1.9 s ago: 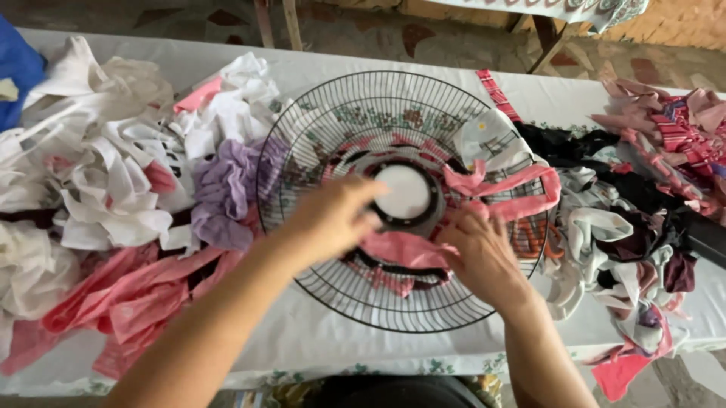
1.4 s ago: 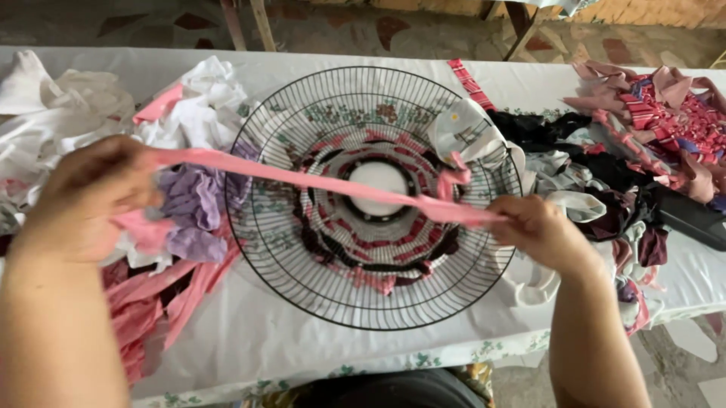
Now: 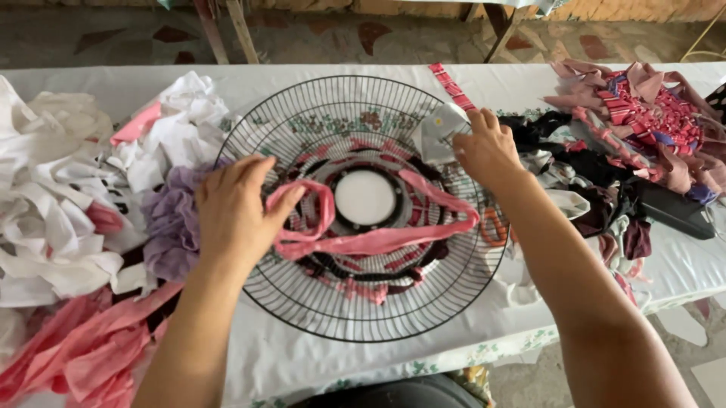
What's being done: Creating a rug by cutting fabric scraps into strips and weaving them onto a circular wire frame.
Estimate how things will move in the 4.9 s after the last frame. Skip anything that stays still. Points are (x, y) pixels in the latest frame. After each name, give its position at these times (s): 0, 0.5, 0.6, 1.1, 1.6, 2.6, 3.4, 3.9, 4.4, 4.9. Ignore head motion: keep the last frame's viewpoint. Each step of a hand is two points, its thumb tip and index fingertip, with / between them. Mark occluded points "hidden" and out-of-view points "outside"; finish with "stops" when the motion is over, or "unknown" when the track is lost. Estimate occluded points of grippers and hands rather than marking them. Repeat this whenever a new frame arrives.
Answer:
grey daisy-print fabric strip: (445, 130) (411, 108) (408, 108) (285, 184) (199, 222) stops
grey daisy-print fabric strip: hidden hidden hidden hidden hidden (404, 204) (395, 220) (237, 292) (315, 289) (329, 285)
orange-handled scissors: (495, 222) (495, 222) (495, 222) (495, 222) (495, 222) (495, 222) (495, 222) (495, 222) (495, 222) (507, 245)
left hand: (306, 193)/(280, 166) (346, 186)/(346, 184) (304, 194)/(305, 194) (74, 194)/(81, 201) (208, 196)/(191, 170) (351, 177)/(346, 141) (270, 263)/(272, 251) (112, 218)/(95, 217) (315, 237)/(310, 223) (338, 254)/(330, 251)
right hand: (452, 156)/(454, 140) (539, 41)/(533, 28) outside/(627, 14) (487, 173)/(481, 176) (533, 211)/(554, 209) (424, 181)/(408, 179) (526, 179)/(517, 174) (529, 227)/(530, 222) (527, 236)/(528, 230) (513, 249)/(527, 250)

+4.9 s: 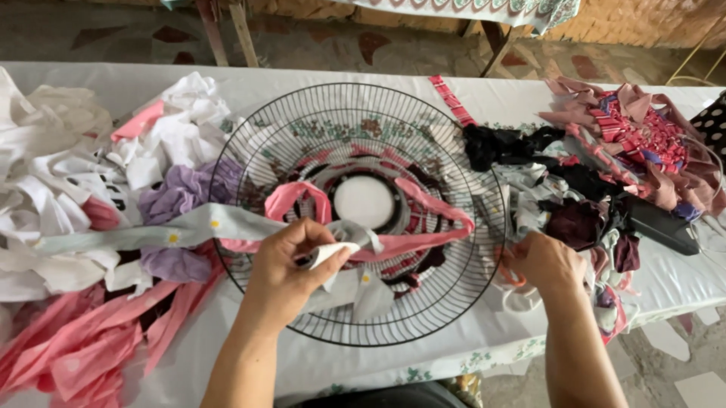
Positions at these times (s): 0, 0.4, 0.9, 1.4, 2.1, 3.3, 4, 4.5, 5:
grey daisy-print fabric strip: (335, 290) (333, 295) (337, 299) (343, 294) (303, 288) (307, 292) (294, 287) stops
orange-handled scissors: (510, 255) (549, 240) (540, 233) (518, 235) (447, 239) (451, 262) (413, 339) (426, 346) (435, 346)
left hand: (345, 259)/(337, 256) (336, 254)/(344, 240) (355, 265)/(348, 255) (354, 253)/(354, 248) (401, 301)/(392, 259) (407, 298)/(401, 297) (398, 296)/(400, 292) (396, 289)/(397, 287) (395, 286)/(394, 289)
right hand: (509, 260)/(523, 262) (550, 243)/(565, 262) (554, 246)/(566, 249) unknown

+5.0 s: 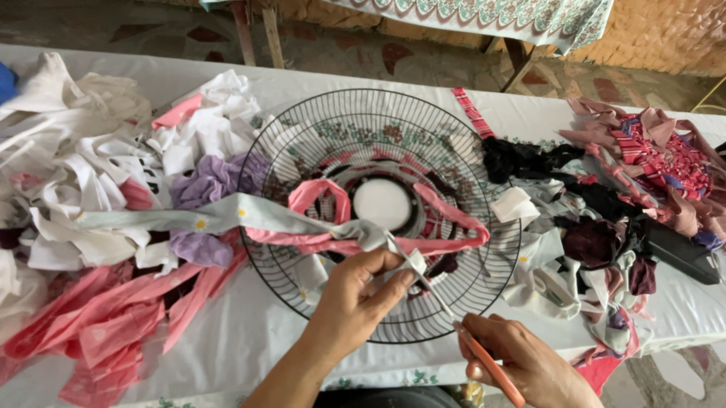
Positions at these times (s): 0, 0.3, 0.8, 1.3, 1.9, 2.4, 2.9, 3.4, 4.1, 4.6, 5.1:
grey daisy-print fabric strip: (233, 211) (233, 211) (236, 213) (253, 245) (250, 246) (248, 245) (251, 245) (250, 244) (248, 243) (236, 243) (263, 201)
grey daisy-print fabric strip: (315, 274) (317, 276) (423, 309) (423, 309) (423, 309) (423, 309) (423, 309) (423, 309) (423, 309) (395, 306) (555, 213)
orange-handled scissors: (456, 323) (469, 327) (517, 297) (533, 249) (533, 270) (462, 324) (456, 324) (461, 327) (556, 248) (546, 255) (546, 255)
left hand: (411, 281)/(409, 283) (410, 282)/(408, 283) (393, 241)/(390, 240) (440, 278)/(436, 278) (435, 299)/(425, 298) (418, 286)/(412, 287) (423, 292)/(415, 293) (420, 282)/(412, 287) (383, 264)/(392, 243) (357, 259)/(358, 254) (243, 175)/(228, 157)
right hand: (458, 368)/(470, 357) (474, 367)/(470, 325) (513, 338)/(507, 331) (454, 296)/(464, 272) (450, 299)/(461, 278) (471, 389)/(459, 336) (457, 384)/(459, 344) (466, 380)/(464, 343) (554, 266)/(573, 271) (447, 310)/(443, 295) (693, 204)/(671, 189)

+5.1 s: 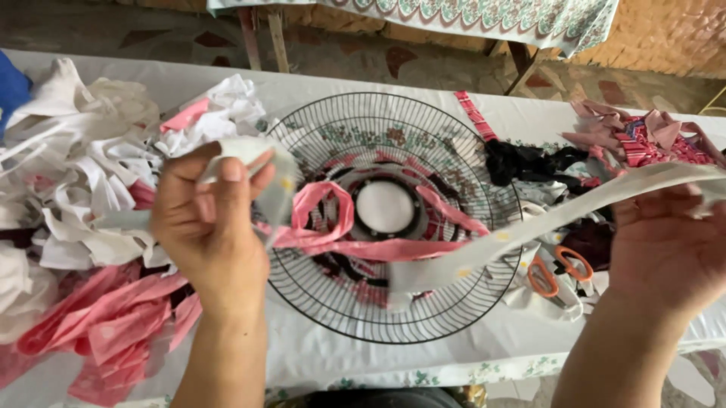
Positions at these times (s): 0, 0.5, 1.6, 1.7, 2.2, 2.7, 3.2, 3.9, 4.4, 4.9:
grey daisy-print fabric strip: (272, 198) (257, 233) stops
grey daisy-print fabric strip: (567, 212) (466, 237) (483, 239) (482, 239) (474, 240) (483, 244) (485, 248) (491, 253) stops
left hand: (256, 171)/(241, 153) (400, 256)/(406, 248) (411, 274)/(418, 264) (416, 278)/(419, 266) (416, 285)/(412, 274) (413, 279)/(413, 274) (419, 298)/(393, 225) (379, 258)/(384, 265) (407, 277)/(400, 282) (401, 290)/(399, 291)
right hand: (706, 206)/(684, 191) (433, 259)/(420, 253) (427, 270)/(437, 263) (426, 272)/(437, 265) (418, 279)/(422, 269) (429, 275)/(430, 276) (436, 271)/(441, 275) (428, 275)/(431, 276) (416, 282)/(407, 269) (420, 279)/(424, 277)

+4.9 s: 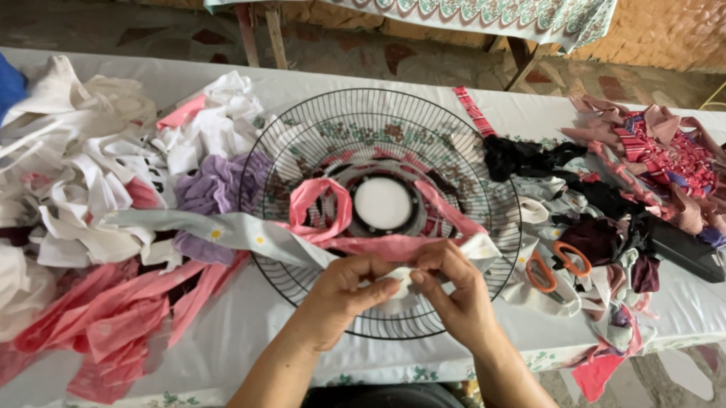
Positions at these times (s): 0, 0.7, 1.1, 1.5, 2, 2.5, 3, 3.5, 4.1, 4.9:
grey daisy-print fabric strip: (255, 233) (199, 223) (232, 243) (252, 234) stops
grey daisy-print fabric strip: (474, 248) (334, 229) (301, 227) (428, 272) (407, 271) (411, 274) (409, 275) (409, 280) (415, 282) (389, 270)
left hand: (395, 288)/(392, 289) (239, 214)/(261, 193) (75, 215)/(73, 193) (369, 270)/(369, 250) (385, 275)/(386, 257) (407, 292)/(408, 279) (398, 286)/(396, 277) (397, 293)/(401, 288) (409, 298)/(401, 284) (377, 258)/(371, 250)
right hand: (414, 277)/(417, 275) (435, 275)/(434, 249) (527, 259)/(510, 251) (468, 267)/(476, 243) (431, 280)/(424, 271) (431, 279)/(429, 271) (413, 290)/(414, 279) (415, 286)/(417, 276) (415, 290)/(431, 284) (415, 288)/(424, 254)

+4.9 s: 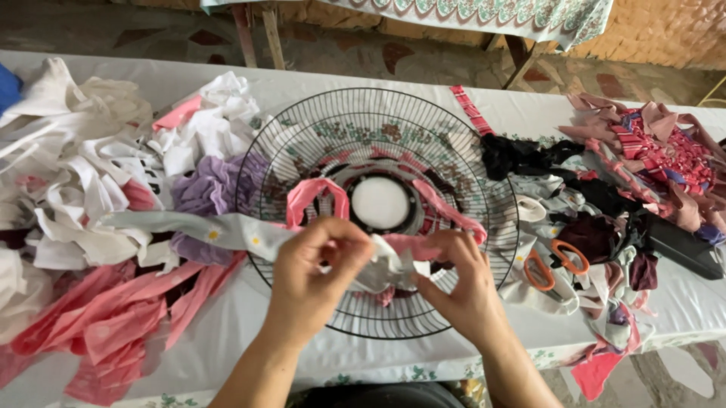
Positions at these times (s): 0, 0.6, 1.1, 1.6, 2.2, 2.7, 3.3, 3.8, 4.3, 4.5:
grey daisy-print fabric strip: (250, 233) (246, 235) (245, 232) (246, 231) (247, 234) (240, 237) (216, 206) (159, 141) (228, 160) (255, 171)
grey daisy-print fabric strip: (388, 267) (518, 241) (442, 261) (443, 264) (485, 256) (514, 261) (549, 207) (569, 165) (513, 167) (504, 185)
left hand: (375, 255)/(369, 247) (407, 260)/(407, 260) (382, 270)/(380, 271) (397, 295)/(400, 238) (373, 291)/(368, 293) (304, 302)/(295, 290) (137, 204)/(131, 210) (63, 128)/(47, 153) (209, 156)/(194, 158) (244, 174)/(221, 147)
right hand: (414, 286)/(422, 251) (649, 227)/(621, 227) (492, 240)/(511, 196) (467, 262)/(465, 268) (527, 243)/(523, 249) (541, 253)/(540, 252) (591, 192)/(604, 193) (631, 168)/(627, 168) (542, 167)/(549, 169) (515, 185)/(530, 159)

